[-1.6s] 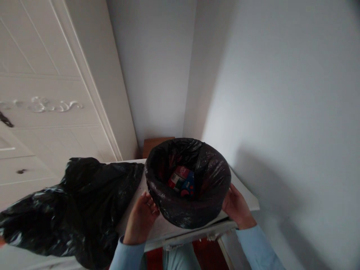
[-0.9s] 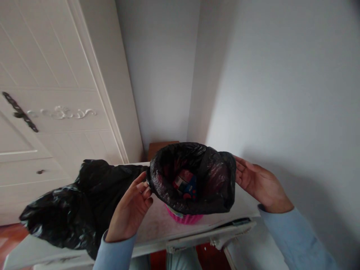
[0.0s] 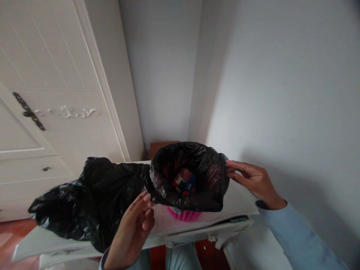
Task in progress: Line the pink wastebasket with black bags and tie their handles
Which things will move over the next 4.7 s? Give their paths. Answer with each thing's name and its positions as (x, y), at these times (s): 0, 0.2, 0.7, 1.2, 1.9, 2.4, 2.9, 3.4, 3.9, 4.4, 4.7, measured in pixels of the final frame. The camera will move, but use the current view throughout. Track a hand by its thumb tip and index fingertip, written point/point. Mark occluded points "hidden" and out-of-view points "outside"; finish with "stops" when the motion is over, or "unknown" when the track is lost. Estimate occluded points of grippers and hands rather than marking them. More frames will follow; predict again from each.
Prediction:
black bag with trash inside: (188, 178) (188, 178) (190, 184) (187, 170) (186, 168) (184, 165) (186, 157) (191, 167) (187, 160) (188, 158) (184, 159)
left hand: (153, 196)/(149, 197) (152, 194)/(149, 187) (169, 215)/(151, 193) (150, 180)/(140, 167) (135, 165)/(136, 168) (144, 152)/(148, 150) (144, 140)/(142, 138) (120, 168)/(123, 159) (127, 163)/(122, 170) (107, 167)/(113, 160) (137, 163)/(129, 151)
right hand: (229, 175)/(225, 162) (223, 173)/(220, 159) (224, 182)/(216, 182) (219, 154)/(216, 154) (221, 148)/(218, 152) (211, 154)/(212, 155) (219, 135)/(218, 132) (254, 154)/(241, 152) (245, 154)/(246, 154) (261, 155)/(261, 143) (232, 155)/(236, 144)

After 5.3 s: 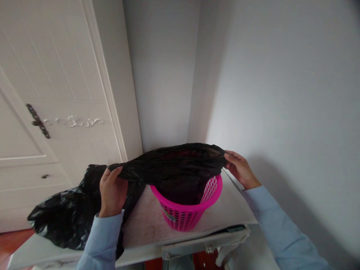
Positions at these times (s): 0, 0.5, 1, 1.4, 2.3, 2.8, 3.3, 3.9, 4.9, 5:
black bag with trash inside: (179, 170) (180, 170) (184, 168) (183, 168) (183, 179) (182, 178) (183, 180) (182, 177) (180, 181) (180, 182)
left hand: (124, 167)/(119, 168) (104, 187)/(118, 164) (142, 159)/(144, 154) (136, 144)/(146, 148) (171, 145)/(175, 148) (170, 139)/(174, 153) (164, 137)/(165, 144) (167, 138)/(163, 147) (185, 159)/(182, 159) unknown
right hand: (223, 156)/(222, 153) (230, 172)/(231, 150) (220, 159)/(219, 149) (221, 147)/(219, 144) (195, 148)/(194, 149) (196, 146)/(194, 149) (189, 136)/(182, 148) (205, 130)/(207, 144) (181, 151)/(185, 149) (181, 149)/(185, 149)

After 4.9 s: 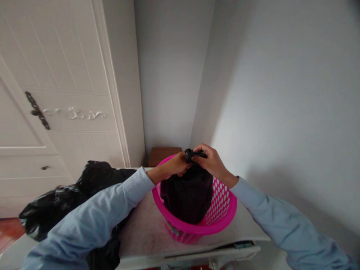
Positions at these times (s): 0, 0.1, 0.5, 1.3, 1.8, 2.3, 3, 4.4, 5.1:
black bag with trash inside: (187, 191) (187, 192) (187, 192) (187, 192) (186, 191) (186, 190) (186, 189) (188, 184) (190, 182)
right hand: (190, 156)/(194, 153) (191, 153)/(194, 153) (189, 157)/(190, 151) (194, 154)/(191, 154) (191, 158)/(192, 158) (191, 158)/(191, 158) (192, 159)/(195, 150) (203, 147)/(202, 145) (224, 156)/(227, 153)

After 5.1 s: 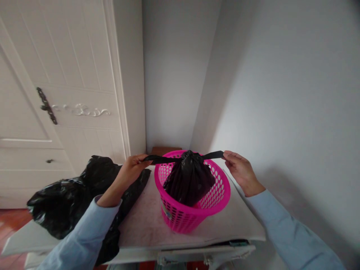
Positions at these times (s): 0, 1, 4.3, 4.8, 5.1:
black bag with trash inside: (189, 178) (190, 178) (238, 208) (237, 214) (237, 214)
left hand: (155, 162)/(155, 164) (186, 160)/(182, 148) unknown
right hand: (223, 155)/(226, 153) (191, 150)/(190, 149) (268, 195)/(266, 183) unknown

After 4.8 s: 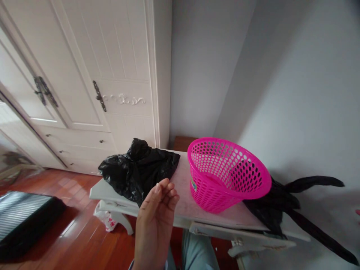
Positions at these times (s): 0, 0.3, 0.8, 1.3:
empty black plastic bag: (138, 170) (138, 170) (138, 170) (119, 180)
left hand: (164, 187)/(165, 182) (128, 203)/(142, 192) (110, 222)/(104, 206) (110, 210)/(98, 202)

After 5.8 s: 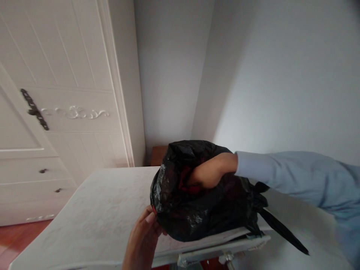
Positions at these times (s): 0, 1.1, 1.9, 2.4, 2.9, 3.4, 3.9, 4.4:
empty black plastic bag: (194, 195) (199, 188) (199, 190) (218, 180) (218, 175) (219, 177) (201, 183) (201, 187)
left hand: (154, 212)/(162, 213) (180, 228)/(180, 234) (160, 182)/(166, 180) (156, 202)/(161, 192) (191, 179)/(200, 176) (190, 174)/(193, 175) (160, 199)/(164, 198) (160, 193)/(158, 184)
right hand: (194, 186)/(187, 193) (242, 217)/(243, 228) (250, 191)/(240, 182) (272, 168)/(259, 166) (241, 212)/(239, 197) (240, 212)/(232, 205) (219, 226)/(210, 222) (224, 231)/(216, 231)

